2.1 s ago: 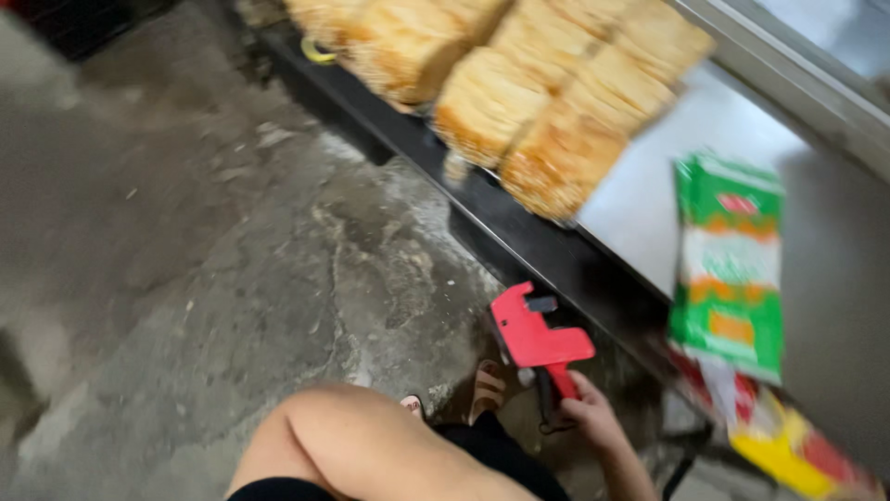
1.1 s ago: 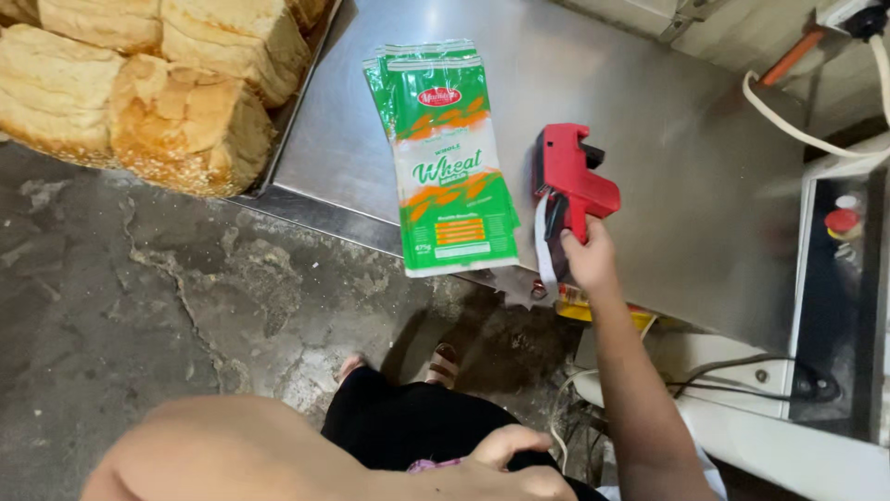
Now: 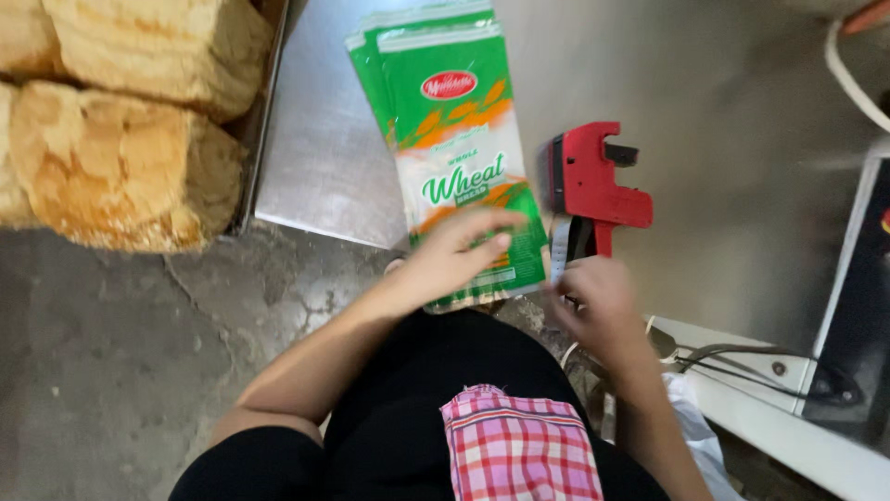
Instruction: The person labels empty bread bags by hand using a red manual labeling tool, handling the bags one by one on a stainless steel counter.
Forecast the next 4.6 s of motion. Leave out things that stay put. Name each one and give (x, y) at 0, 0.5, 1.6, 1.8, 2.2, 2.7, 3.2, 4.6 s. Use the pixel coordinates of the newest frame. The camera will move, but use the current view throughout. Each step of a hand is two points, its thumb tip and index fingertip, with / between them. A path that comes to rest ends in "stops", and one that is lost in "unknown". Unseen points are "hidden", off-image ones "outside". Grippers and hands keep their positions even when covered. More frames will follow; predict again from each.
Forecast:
red handheld labeling gun: (595, 188) (568, 191) (582, 191) stops
stack of green wheat bread bags: (458, 164) (441, 150) (418, 127) stops
left hand: (508, 253)/(519, 226) (437, 296)/(458, 222) (446, 307)/(440, 240) (447, 307)/(441, 241) (441, 303)/(441, 244) (449, 292)/(454, 233) (446, 291)/(453, 234) (440, 273)/(458, 230)
right hand: (545, 292)/(564, 293) (555, 263)/(552, 242) (480, 265)/(459, 239) (477, 264)/(460, 237) (480, 264)/(468, 236) stops

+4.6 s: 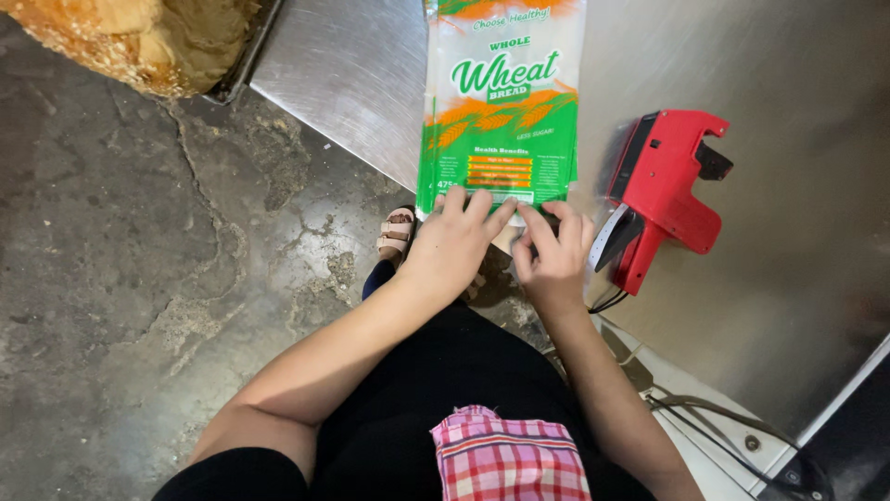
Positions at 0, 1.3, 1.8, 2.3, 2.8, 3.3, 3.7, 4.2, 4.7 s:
right hand: (528, 234)/(525, 205) (530, 229)/(532, 198) (619, 245)/(635, 233) (631, 250)/(657, 240) (541, 260)/(557, 280) (541, 251)/(546, 265) (542, 255)/(556, 265) (530, 255)/(546, 264) (532, 251)/(548, 261)

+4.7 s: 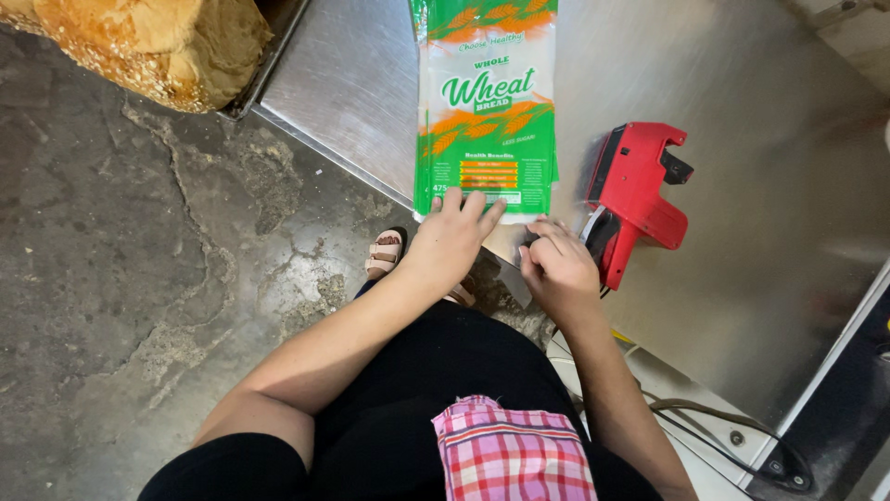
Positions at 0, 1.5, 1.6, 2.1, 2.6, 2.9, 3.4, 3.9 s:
red handheld labeling gun: (637, 191) (637, 191) (637, 191) (637, 191) (637, 191) (637, 191) (637, 191) (642, 210)
stack of green wheat bread bags: (487, 81) (487, 81) (487, 81) (487, 81) (487, 81) (487, 81) (487, 81) (500, 95)
left hand: (472, 238)/(501, 198) (482, 246)/(493, 197) (480, 248)/(493, 197) (481, 248)/(493, 200) (480, 247)/(493, 199) (479, 249)/(492, 200) (479, 250)/(493, 204) (575, 226)/(572, 168)
right hand: (522, 251)/(538, 258) (520, 250)/(535, 258) (520, 250)/(535, 258) (517, 250)/(532, 255) (522, 250)/(532, 262) (537, 252)/(544, 262) (545, 254)/(553, 260) (614, 274)/(637, 269)

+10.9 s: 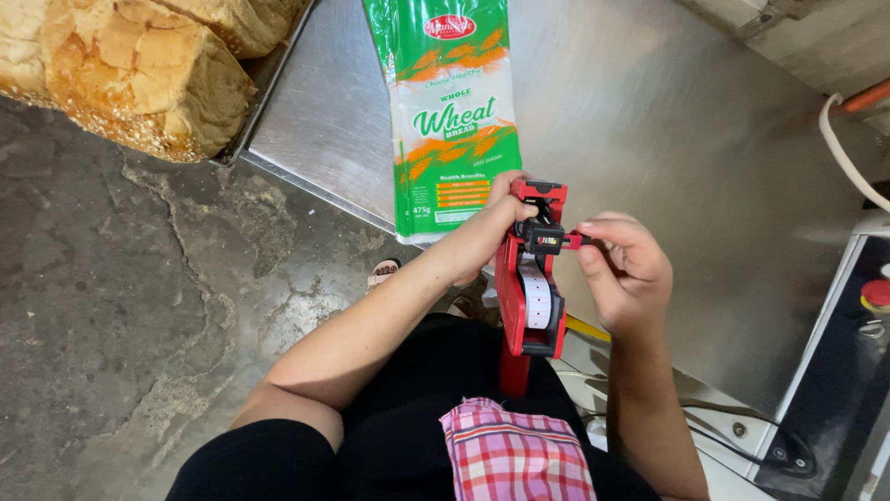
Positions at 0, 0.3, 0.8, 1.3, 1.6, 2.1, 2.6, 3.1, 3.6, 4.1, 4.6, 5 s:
red handheld labeling gun: (533, 271) (531, 271) (530, 272) (534, 273) (534, 276) (435, 241) (490, 229) (596, 197) (586, 189) (578, 191) stops
left hand: (528, 208)/(533, 178) (527, 207)/(532, 179) (527, 207)/(531, 176) (530, 207)/(533, 175) (536, 211)/(539, 179) (419, 178)/(450, 167) (461, 177)/(470, 162) (459, 216)/(459, 199) (461, 218)/(453, 203) stops
right hand: (582, 251)/(588, 232) (580, 252)/(589, 232) (580, 251)/(588, 230) (578, 252)/(586, 232) (570, 256)/(579, 237) (589, 249)/(590, 228) (514, 300)/(506, 257) (580, 254)/(623, 218) (570, 245)/(616, 206) (559, 245)/(610, 202) (480, 254)/(477, 224) (484, 252)/(476, 226)

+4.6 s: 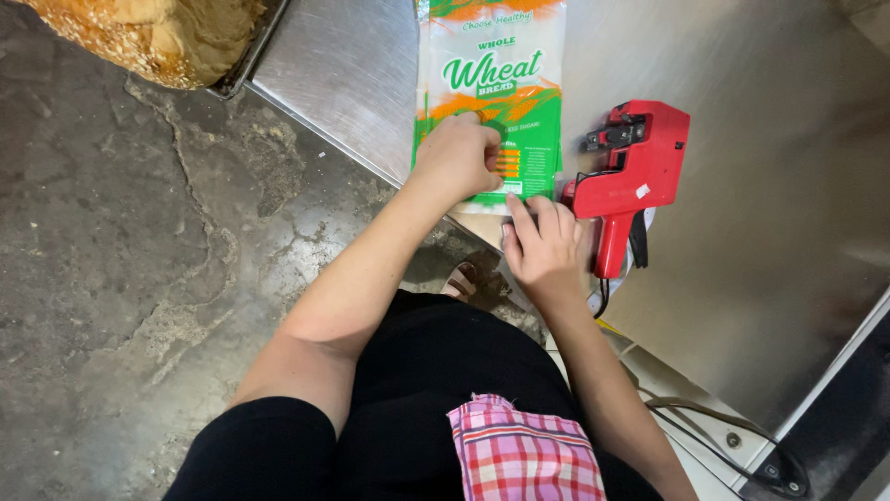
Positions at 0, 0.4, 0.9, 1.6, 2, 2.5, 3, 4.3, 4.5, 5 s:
left hand: (491, 181)/(485, 167) (491, 182)/(484, 166) (492, 187)/(481, 168) (490, 183)/(484, 165) (491, 183)/(484, 165) (489, 211)/(492, 190) (485, 230)/(500, 188) (492, 197)/(488, 181) (492, 232)/(498, 190) (493, 232)/(499, 188)

